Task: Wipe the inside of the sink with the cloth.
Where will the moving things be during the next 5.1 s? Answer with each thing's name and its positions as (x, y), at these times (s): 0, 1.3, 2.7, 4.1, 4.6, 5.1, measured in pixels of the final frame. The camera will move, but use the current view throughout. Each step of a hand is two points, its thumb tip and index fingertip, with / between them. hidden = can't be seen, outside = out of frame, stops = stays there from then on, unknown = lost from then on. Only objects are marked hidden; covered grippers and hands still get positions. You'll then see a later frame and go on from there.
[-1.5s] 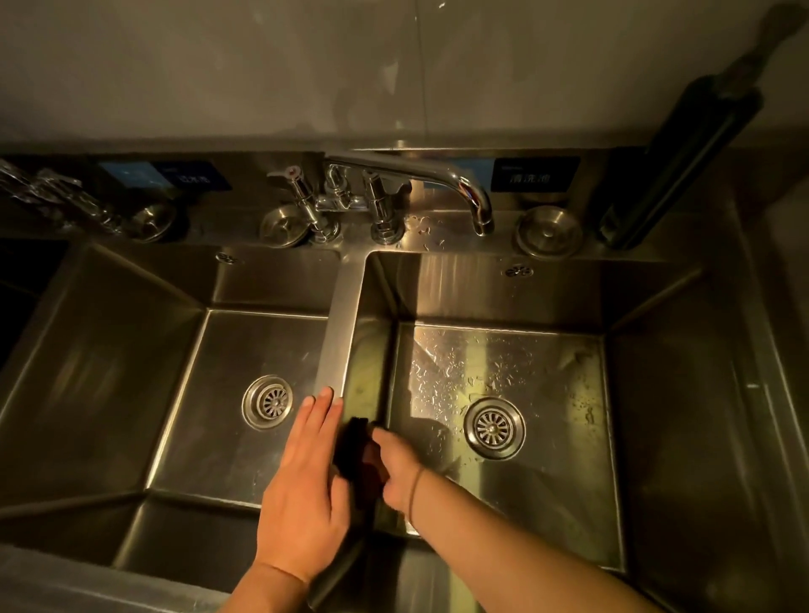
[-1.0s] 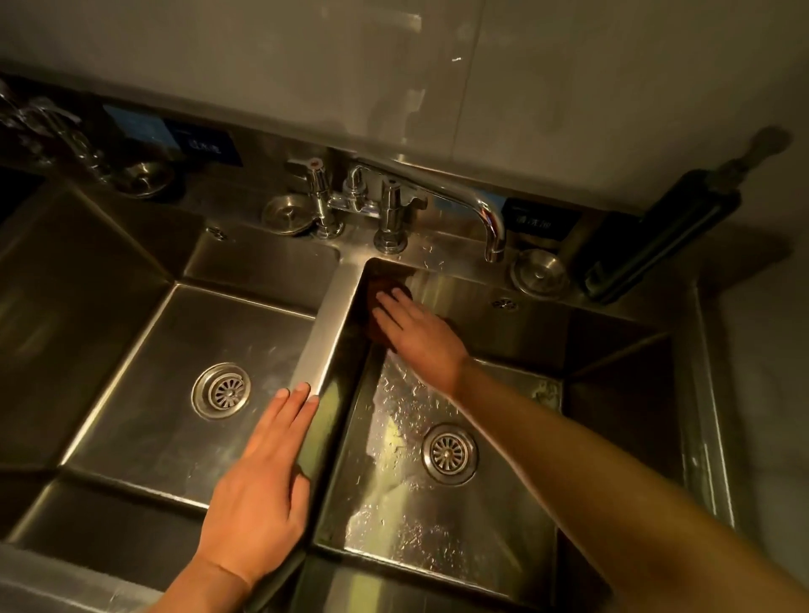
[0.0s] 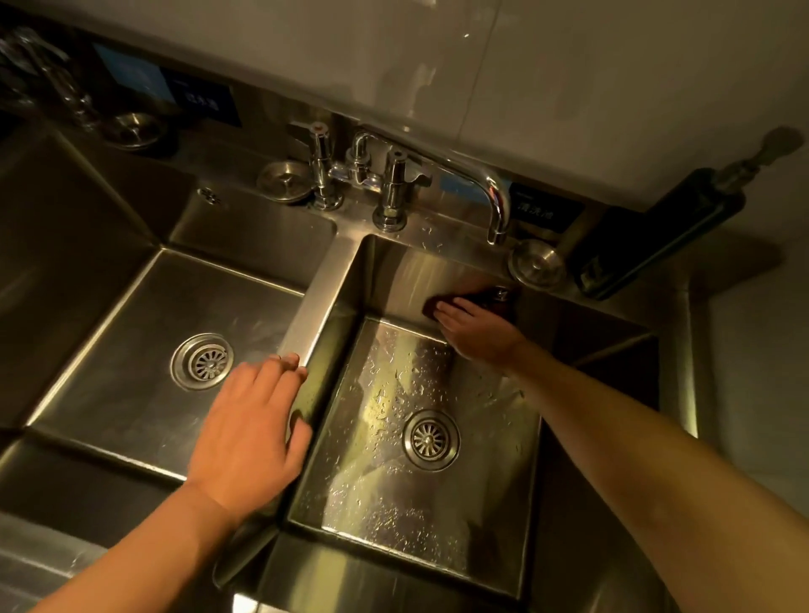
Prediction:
dark reddish-brown cloth: (455, 308) (521, 561) (348, 410) (389, 499) (509, 390) (354, 351)
left hand: (303, 421)/(305, 379) (347, 412)/(354, 350) (339, 397)/(337, 335) (341, 401)/(338, 341) stops
right hand: (458, 335)/(437, 317) (535, 586)/(524, 560) (348, 448)/(334, 412) (400, 534)/(388, 487) (499, 403)/(528, 385) (353, 369)/(365, 339)

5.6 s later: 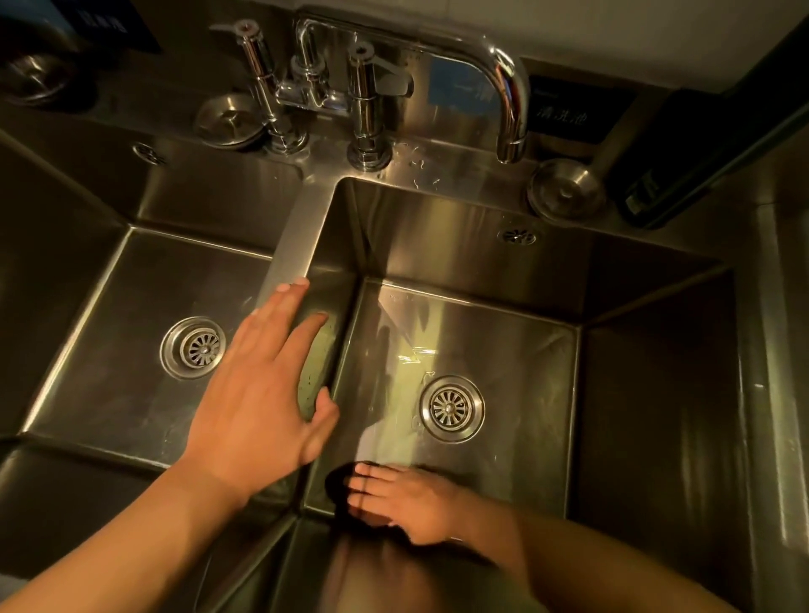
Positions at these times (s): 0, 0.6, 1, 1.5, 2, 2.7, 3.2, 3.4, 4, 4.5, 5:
dark reddish-brown cloth: (354, 490) (351, 421) (479, 493) (516, 361) (345, 398) (511, 375) (377, 343) (387, 408) (472, 415) (540, 371) (355, 351)
right hand: (393, 518)/(350, 492) (370, 458)/(350, 433) (511, 514)/(468, 478) (507, 387)/(532, 352) (349, 440)/(341, 407) (508, 400)/(523, 366) (380, 380)/(380, 341) (390, 435)/(387, 410) (460, 438)/(460, 414) (527, 385)/(550, 368) (357, 381)/(356, 341)

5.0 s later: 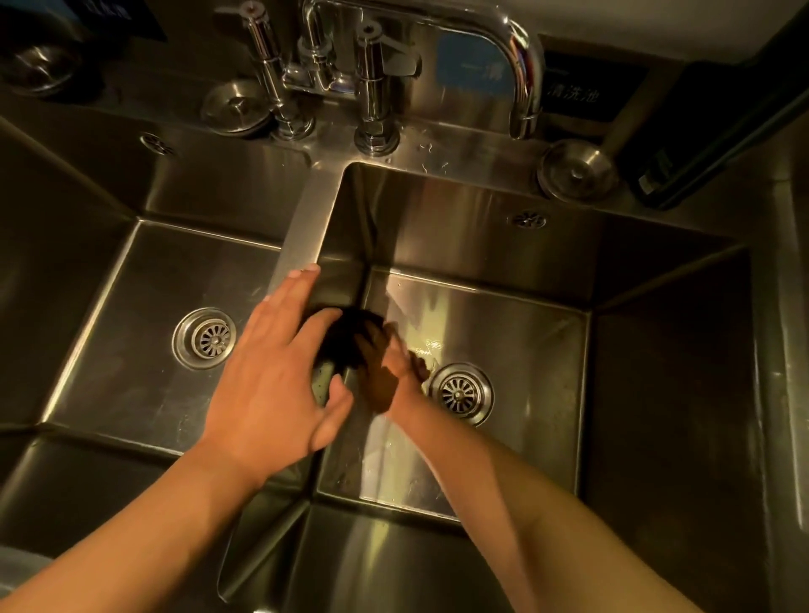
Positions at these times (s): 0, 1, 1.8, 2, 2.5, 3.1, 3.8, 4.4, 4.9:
dark reddish-brown cloth: (364, 339) (498, 311) (444, 482) (523, 469) (513, 329) (369, 477) (546, 376) (507, 345) (453, 329)
left hand: (343, 381)/(337, 315) (342, 382)/(336, 315) (343, 381)/(334, 316) (345, 378)/(333, 314) (344, 378)/(336, 315) (342, 376)/(334, 313) (340, 380)/(335, 317) (339, 388)/(335, 312) (234, 398)/(245, 269)
right hand: (367, 369)/(365, 329) (488, 325)/(509, 296) (459, 508)/(416, 484) (546, 498)/(501, 450) (503, 346)/(521, 303) (389, 506)/(359, 495) (542, 398)/(555, 358) (511, 355)/(517, 318) (483, 399)/(464, 264)

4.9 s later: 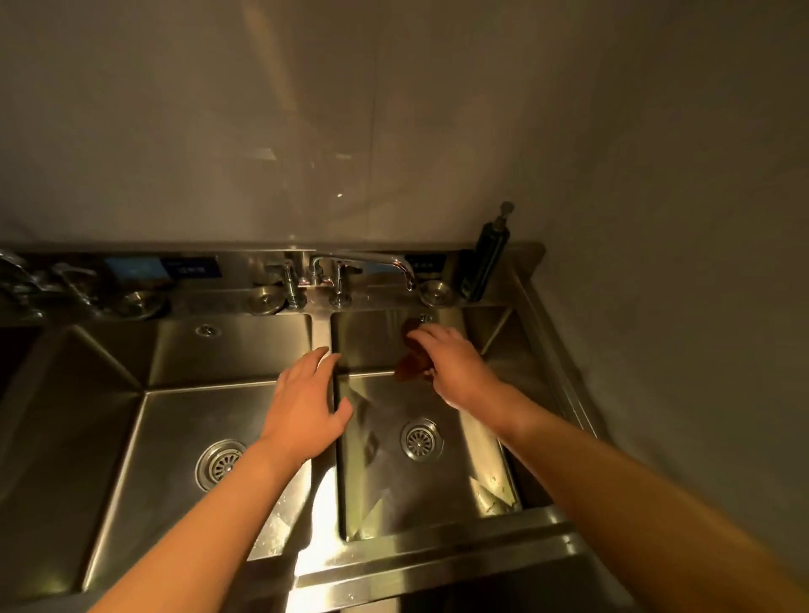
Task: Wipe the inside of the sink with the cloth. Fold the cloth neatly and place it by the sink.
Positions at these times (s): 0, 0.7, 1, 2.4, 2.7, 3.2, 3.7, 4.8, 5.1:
dark reddish-brown cloth: (415, 354) (303, 296) (226, 284) hidden hidden hidden hidden hidden outside
left hand: (350, 399)/(337, 355) (234, 368)/(190, 287) (125, 403)/(37, 313) unknown
right hand: (432, 374)/(411, 332) (341, 308)/(297, 256) (271, 291)/(209, 243) unknown

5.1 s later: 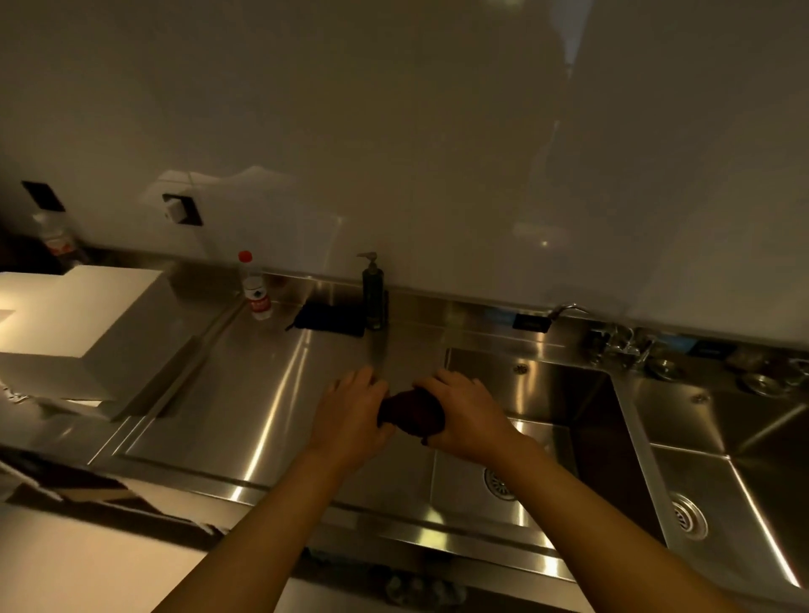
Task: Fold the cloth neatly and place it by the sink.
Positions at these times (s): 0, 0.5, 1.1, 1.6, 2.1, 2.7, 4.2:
dark reddish-brown cloth: (412, 412) (406, 396) (378, 405) (369, 404) (382, 419) (366, 382) (367, 349)
left hand: (391, 418)/(383, 405) (382, 400)/(379, 388) (360, 405)/(359, 394) (353, 412)/(361, 391) (377, 418)/(386, 393) (368, 363)/(372, 355) (360, 315)/(361, 310)
right hand: (419, 442)/(413, 382) (414, 413)/(409, 377) (384, 417)/(387, 385) (369, 425)/(384, 390) (397, 424)/(398, 415) (394, 380)/(392, 373) (409, 335)/(408, 327)

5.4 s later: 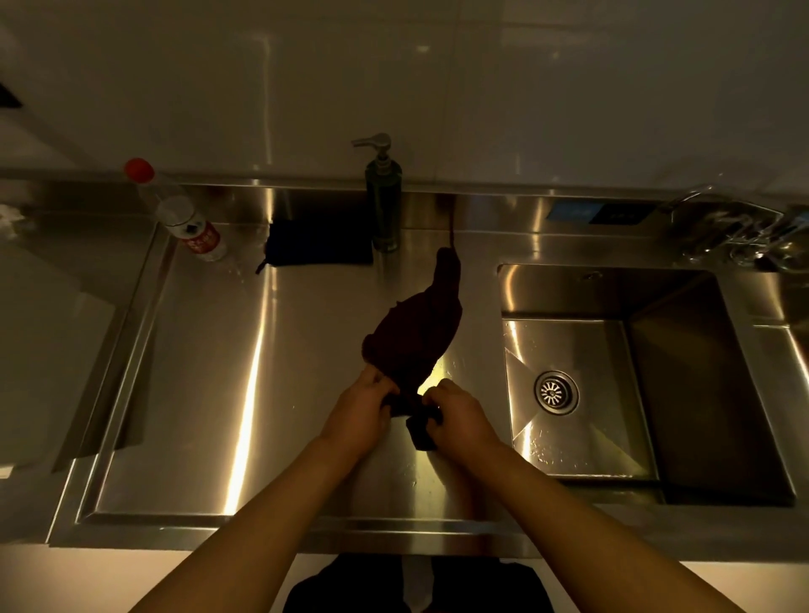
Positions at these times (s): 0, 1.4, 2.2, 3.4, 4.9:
dark reddish-brown cloth: (412, 341) (413, 428) (434, 410) (434, 420) (436, 386)
left hand: (386, 406)/(397, 390) (375, 389)/(382, 385) (419, 400)/(420, 377) (382, 446)/(379, 461) (381, 268)/(376, 271)
right hand: (432, 416)/(424, 409) (435, 378)/(429, 375) (441, 392)/(452, 385) (489, 435)/(481, 434) (508, 279)/(508, 281)

